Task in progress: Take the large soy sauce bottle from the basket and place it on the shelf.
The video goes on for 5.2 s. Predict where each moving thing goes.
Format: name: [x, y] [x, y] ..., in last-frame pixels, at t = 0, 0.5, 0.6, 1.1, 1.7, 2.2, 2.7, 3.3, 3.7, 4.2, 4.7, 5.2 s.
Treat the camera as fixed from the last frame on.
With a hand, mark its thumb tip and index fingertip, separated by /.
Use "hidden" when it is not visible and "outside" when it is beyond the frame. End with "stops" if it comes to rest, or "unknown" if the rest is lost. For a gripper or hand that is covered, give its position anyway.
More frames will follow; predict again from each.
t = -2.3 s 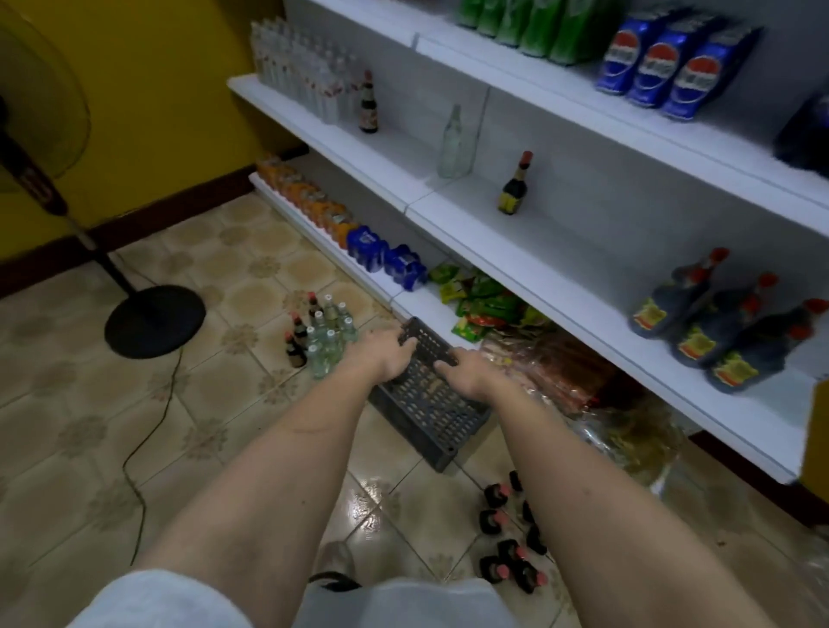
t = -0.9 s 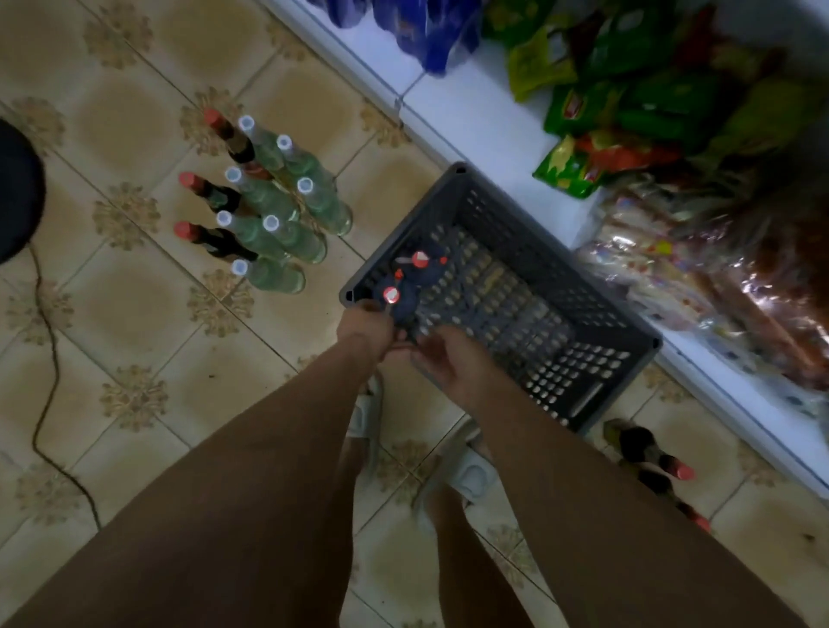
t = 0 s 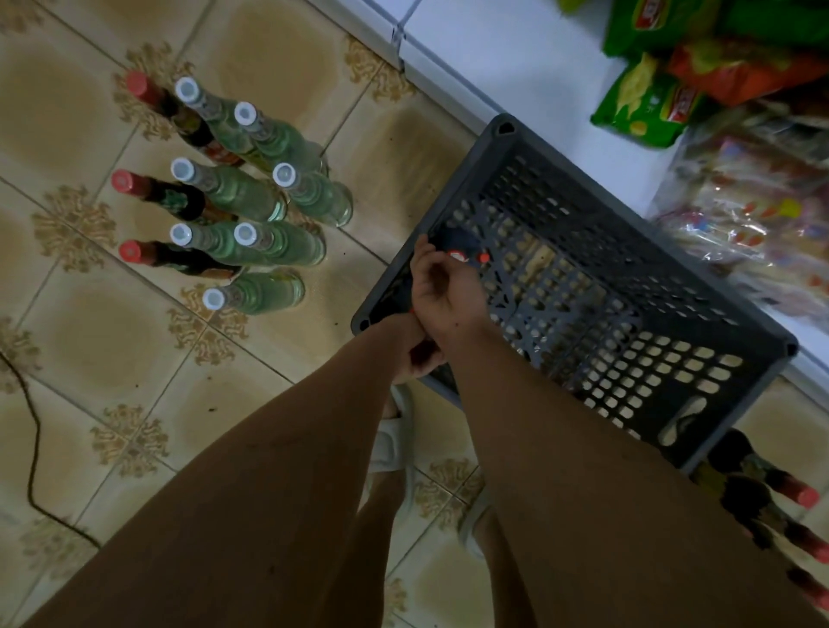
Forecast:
large soy sauce bottle: [440, 319] [438, 307] [447, 305] [684, 594] hidden hidden hidden hidden hidden hidden hidden hidden
large soy sauce bottle: [459, 251] [498, 263] [516, 265] outside hidden hidden hidden hidden hidden hidden hidden hidden
left hand: [432, 327]/[445, 338] [433, 332]/[445, 332] [443, 337]/[460, 338] outside unknown
right hand: [424, 253]/[419, 239] [474, 265]/[466, 256] [489, 278]/[485, 271] outside unknown

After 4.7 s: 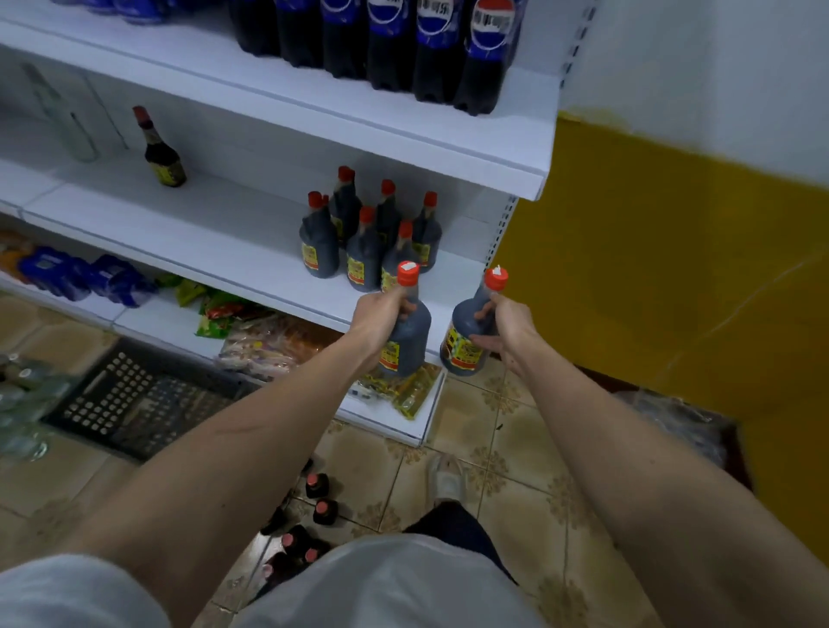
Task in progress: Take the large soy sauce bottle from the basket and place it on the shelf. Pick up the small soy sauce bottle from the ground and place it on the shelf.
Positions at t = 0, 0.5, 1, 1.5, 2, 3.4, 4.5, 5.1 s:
large soy sauce bottle: [405, 326] [430, 289] [439, 284] [443, 280] [430, 289] stops
large soy sauce bottle: [470, 329] [463, 261] [463, 253] [465, 249] [469, 242] stops
left hand: [408, 293]/[414, 309] [434, 260]/[441, 273] [441, 261]/[448, 273] [449, 268]/[447, 278] [410, 278]/[398, 277] [58, 525]/[60, 483] outside [72, 393]/[110, 380]
right hand: [489, 302]/[482, 310] [473, 241]/[466, 248] [469, 231]/[463, 239] [471, 242]/[467, 253] [441, 256]/[444, 268] [113, 542]/[172, 484] [4, 454]/[52, 452] [85, 454]/[94, 467]

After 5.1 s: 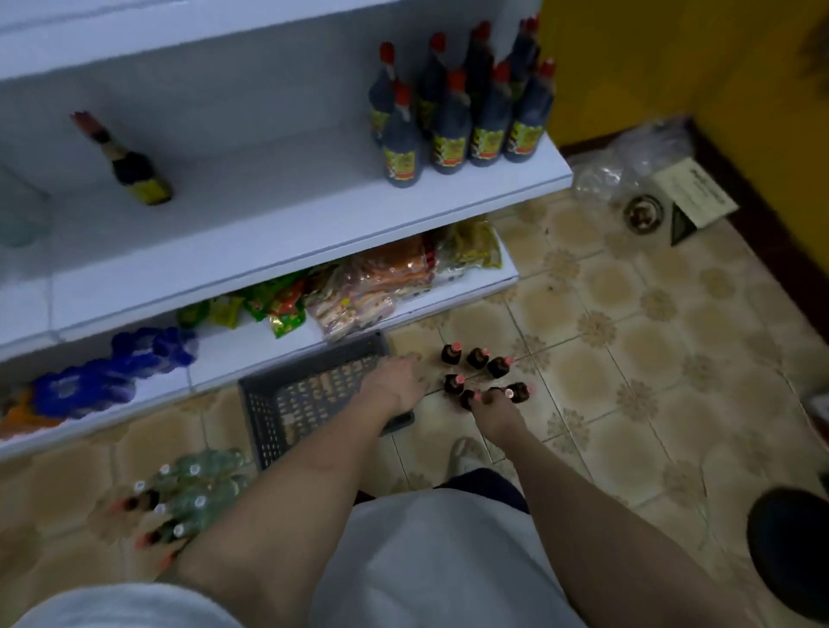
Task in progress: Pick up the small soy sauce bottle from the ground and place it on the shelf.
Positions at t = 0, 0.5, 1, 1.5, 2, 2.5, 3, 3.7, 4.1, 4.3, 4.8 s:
small soy sauce bottle: [453, 385] [453, 385] [453, 385] [455, 383] [446, 374] [416, 327] [316, 286] [89, 251] [153, 224] [172, 227] [167, 221]
small soy sauce bottle: [469, 399] [469, 399] [469, 399] [471, 399] [471, 386] [461, 355] [380, 285] [229, 221] [224, 204] [235, 202] [231, 198]
left hand: [429, 375]/[417, 356] [442, 370]/[442, 361] [452, 393]/[455, 377] [458, 390]/[457, 378] [452, 363]/[449, 358] [425, 304]/[422, 300] [305, 241]/[297, 246] [68, 208]/[72, 219] [149, 194]/[143, 196] [170, 200]/[162, 199] [165, 194]/[154, 192]
right hand: [472, 403]/[476, 408] [460, 399]/[467, 403] [468, 407]/[485, 398] [466, 400]/[474, 394] [468, 378]/[472, 372] [457, 340]/[461, 337] [358, 271]/[364, 265] [207, 208]/[219, 202] [209, 196]/[217, 190] [222, 194]/[227, 188] [222, 200]/[226, 184]

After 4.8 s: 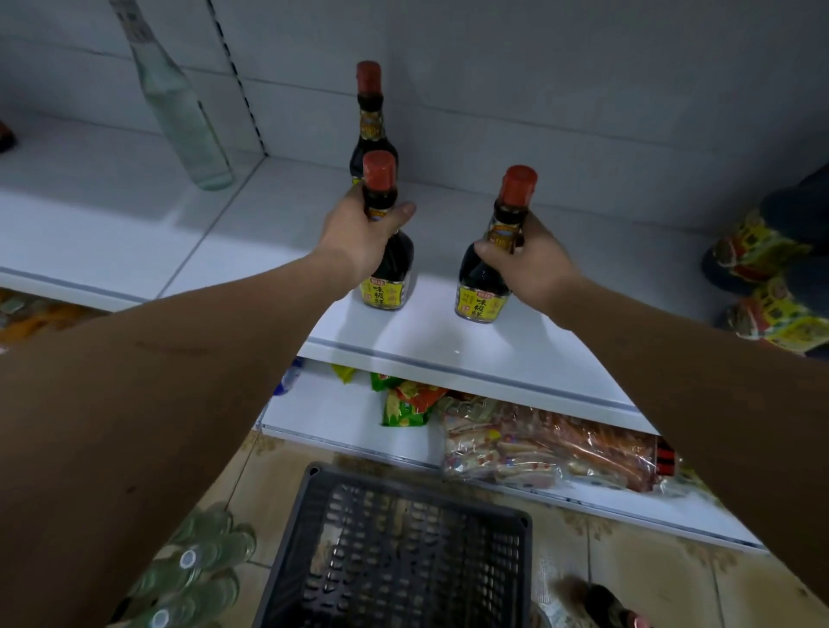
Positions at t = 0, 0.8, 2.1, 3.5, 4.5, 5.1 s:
small soy sauce bottle: [385, 242] [350, 208] [367, 196] [361, 206] stops
small soy sauce bottle: [492, 254] [451, 197] [434, 153] [409, 148] stops
left hand: [410, 205]/[392, 195] [372, 221]/[351, 187] [384, 211]/[363, 181] outside/[729, 383] outside outside
right hand: [477, 250]/[492, 229] [438, 213]/[456, 188] [420, 179]/[453, 154] outside outside outside

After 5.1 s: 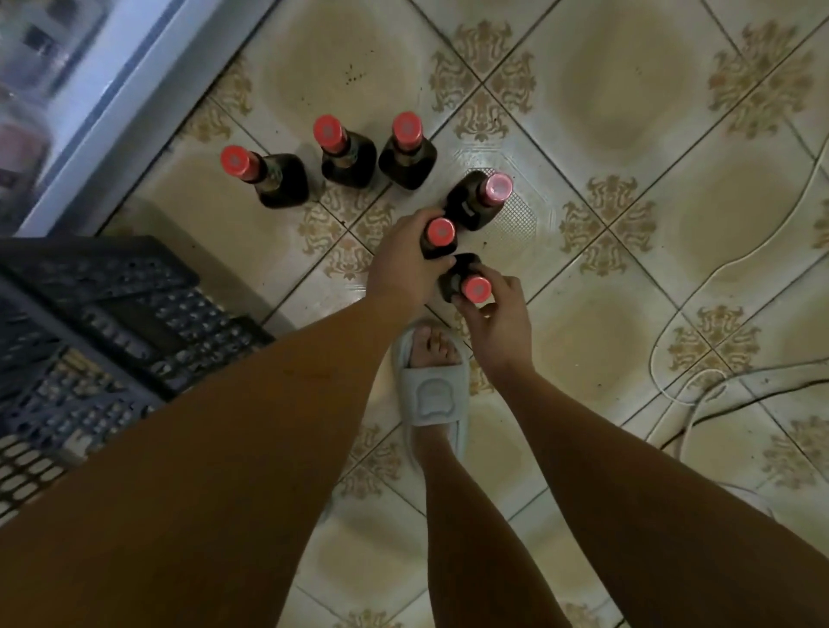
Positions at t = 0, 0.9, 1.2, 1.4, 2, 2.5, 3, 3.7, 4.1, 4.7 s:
small soy sauce bottle: [438, 238] [272, 208] outside hidden hidden hidden hidden hidden hidden hidden
small soy sauce bottle: [465, 281] [420, 248] [28, 61] hidden hidden hidden hidden hidden hidden hidden
left hand: [451, 265]/[442, 220] [264, 153]/[231, 156] unknown
right hand: [458, 297]/[472, 266] [398, 211]/[418, 182] unknown

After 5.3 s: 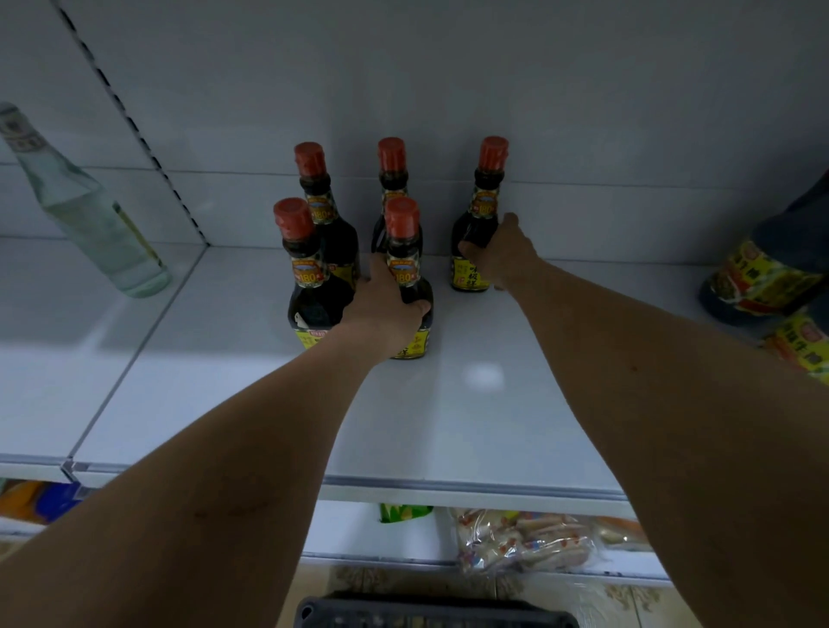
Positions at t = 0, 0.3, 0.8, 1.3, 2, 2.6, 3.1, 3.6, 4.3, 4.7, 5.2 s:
small soy sauce bottle: outside outside outside outside outside outside outside outside outside [619, 408] [542, 370]
small soy sauce bottle: outside outside outside outside outside outside outside outside outside [777, 424] [672, 378]
left hand: [423, 297]/[378, 246] [423, 294]/[384, 271] [497, 375]/[449, 347] outside/[766, 592] outside outside outside outside outside [781, 322]/[648, 329] [613, 290]/[569, 302]
right hand: [463, 242]/[502, 227] [497, 285]/[530, 273] [611, 382]/[609, 352] outside/[818, 616] outside outside outside outside outside outside [735, 291]/[707, 276]

